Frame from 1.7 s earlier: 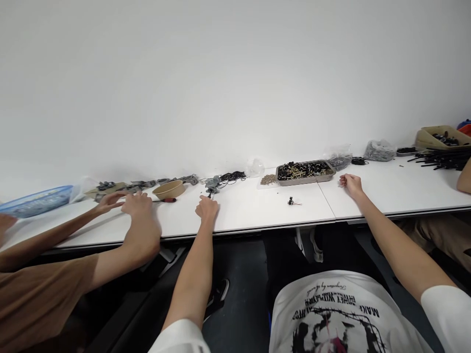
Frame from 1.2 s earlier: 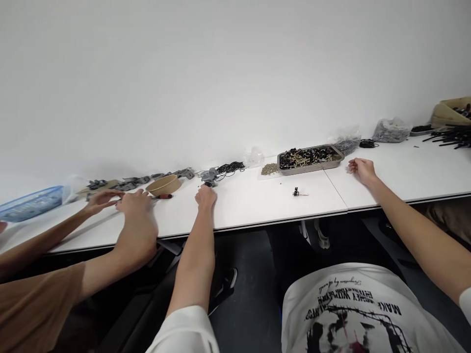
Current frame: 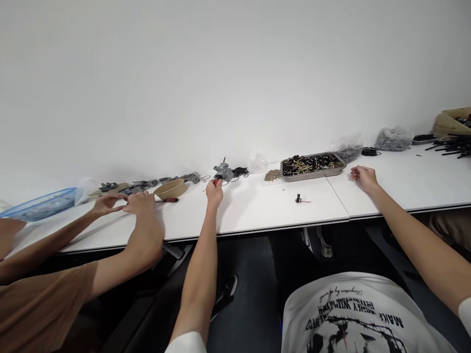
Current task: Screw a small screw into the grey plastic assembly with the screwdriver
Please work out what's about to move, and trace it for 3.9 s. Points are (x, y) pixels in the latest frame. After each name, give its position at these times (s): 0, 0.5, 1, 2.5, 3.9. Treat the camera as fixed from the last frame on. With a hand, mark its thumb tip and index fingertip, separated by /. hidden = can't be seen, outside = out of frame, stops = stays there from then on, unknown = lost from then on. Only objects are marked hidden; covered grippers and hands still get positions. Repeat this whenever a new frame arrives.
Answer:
red-handled screwdriver: (216, 181) (327, 169) (327, 190) (277, 194) (284, 200)
grey plastic assembly: (224, 173) (304, 170) (348, 168) (328, 190) (316, 196)
left hand: (220, 179)/(222, 180) (294, 182)/(293, 186) (293, 199)/(293, 199) (267, 194)/(267, 191) (291, 194)/(293, 191)
right hand: (354, 168)/(353, 168) (309, 190)/(310, 165) (337, 176)/(346, 165) (327, 181)/(317, 182) (314, 197)/(310, 189)

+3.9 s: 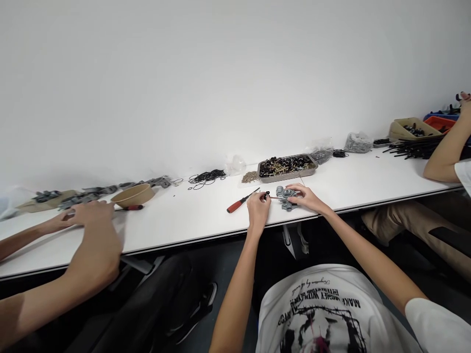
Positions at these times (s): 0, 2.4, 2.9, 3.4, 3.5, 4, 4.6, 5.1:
red-handled screwdriver: (241, 201) (241, 201) (241, 201) (241, 201) (241, 201) (241, 201) (224, 197) (227, 200)

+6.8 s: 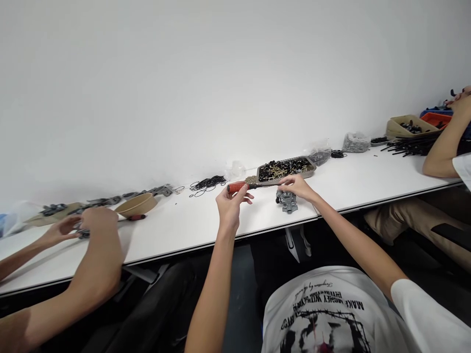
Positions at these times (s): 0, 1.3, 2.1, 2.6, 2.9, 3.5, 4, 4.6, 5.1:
red-handled screwdriver: (249, 186) (250, 176) (266, 185) (267, 187) (273, 186) (275, 184) (280, 183) (282, 169) (282, 171)
left hand: (248, 183)/(244, 185) (252, 163)/(249, 163) (265, 176)/(261, 175) (269, 177)/(265, 176) (276, 184)/(274, 173) (274, 177)/(276, 169) (279, 173)/(282, 165) (288, 156)/(286, 149) (287, 160)/(285, 150)
right hand: (277, 187)/(277, 185) (286, 204)/(284, 191) (284, 207)/(287, 205) (284, 207)/(287, 204) (285, 207)/(288, 203) (285, 206)/(289, 203) (286, 206)/(289, 202) (288, 192)/(286, 178) (274, 155)/(276, 149)

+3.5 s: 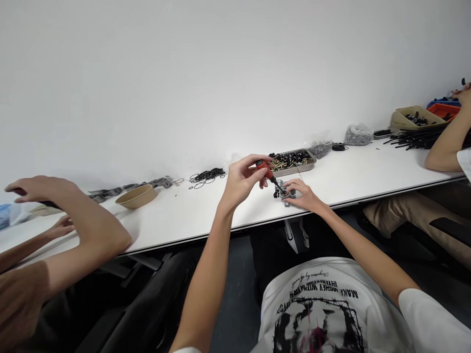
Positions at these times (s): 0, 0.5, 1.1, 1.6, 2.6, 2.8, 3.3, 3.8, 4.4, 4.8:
red-handled screwdriver: (271, 176) (277, 175) (281, 161) stops
left hand: (271, 169)/(274, 161) (277, 166)/(280, 157) (287, 148)/(285, 140) (286, 152)/(284, 142) (289, 153)/(289, 139) (289, 154)/(290, 139) (287, 154)/(287, 138) (286, 153)/(285, 136) (287, 152)/(287, 139) (289, 154)/(290, 142)
right hand: (283, 199)/(287, 196) (284, 199)/(288, 195) (286, 185)/(285, 171) (272, 147)/(275, 141) (272, 143)/(276, 141) (273, 146)/(278, 141) (270, 148)/(277, 146) (272, 150)/(273, 146) (273, 147)/(278, 145) (271, 148)/(280, 145)

